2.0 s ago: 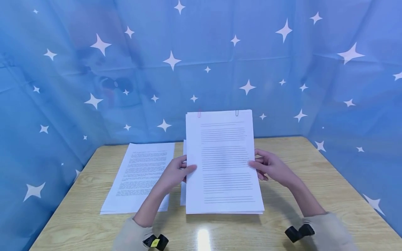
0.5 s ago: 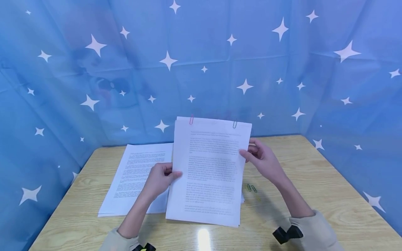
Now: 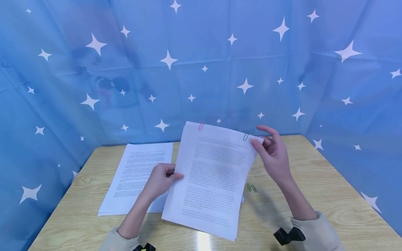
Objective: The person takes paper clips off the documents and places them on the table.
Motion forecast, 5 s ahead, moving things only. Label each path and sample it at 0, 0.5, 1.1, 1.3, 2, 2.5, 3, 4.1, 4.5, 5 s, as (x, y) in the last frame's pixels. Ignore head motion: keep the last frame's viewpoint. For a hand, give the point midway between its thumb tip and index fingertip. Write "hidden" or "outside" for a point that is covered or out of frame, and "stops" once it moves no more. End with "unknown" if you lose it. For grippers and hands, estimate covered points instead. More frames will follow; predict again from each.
stack of printed white pages: (211, 179) (210, 182) (209, 182) (208, 182) (206, 174) stops
green paper clip: (246, 137) (249, 142) (256, 141) (257, 140) (258, 147) (249, 162) (250, 172) (252, 196) stops
pink paper clip: (201, 126) (203, 128) (203, 129) (200, 128) (192, 123) stops
right hand: (260, 136) (257, 143) (265, 139) (267, 138) (265, 145) (256, 161) (256, 171) (258, 194) (257, 195) (258, 178)

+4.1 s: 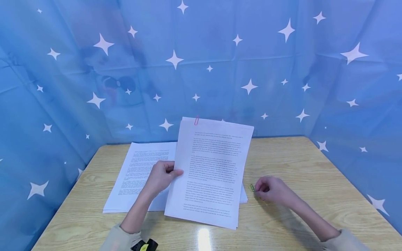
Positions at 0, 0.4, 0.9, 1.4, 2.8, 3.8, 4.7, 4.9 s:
stack of printed white pages: (209, 172) (210, 172) (209, 172) (209, 173) (210, 177) stops
pink paper clip: (197, 121) (197, 121) (196, 122) (197, 123) (203, 127) (209, 137) (213, 136) (215, 135)
right hand: (262, 195) (261, 195) (261, 178) (261, 157) (237, 137) (217, 136) (221, 136) (223, 134)

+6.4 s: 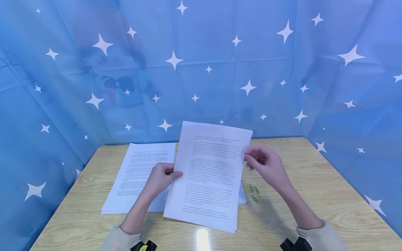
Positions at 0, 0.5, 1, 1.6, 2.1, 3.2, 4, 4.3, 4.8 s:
stack of printed white pages: (208, 176) (208, 176) (208, 176) (209, 176) (209, 176) (208, 173) (206, 162) (210, 160) (221, 155)
pink paper clip: (244, 157) (248, 171) (250, 187) (251, 197) stops
left hand: (187, 173) (187, 173) (188, 174) (188, 174) (188, 174) (187, 173) (186, 168) (189, 166) (193, 166)
right hand: (251, 157) (254, 170) (255, 186) (256, 195) (260, 186) (246, 159) (240, 165) (246, 164) (254, 158)

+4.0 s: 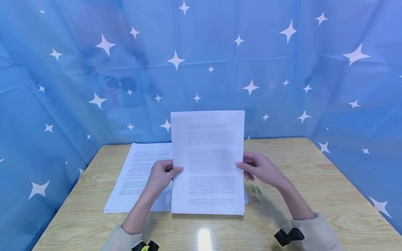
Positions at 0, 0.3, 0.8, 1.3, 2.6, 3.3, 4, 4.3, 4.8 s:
stack of printed white pages: (208, 162) (212, 160) (223, 156) (234, 158) (273, 162) (286, 164) (289, 170) (288, 171) hidden
left hand: (188, 168) (191, 166) (195, 167) (206, 170) (251, 171) (266, 171) (268, 177) (265, 176) unknown
right hand: (242, 166) (248, 164) (256, 159) (268, 158) (303, 154) (314, 155) (316, 162) (318, 165) unknown

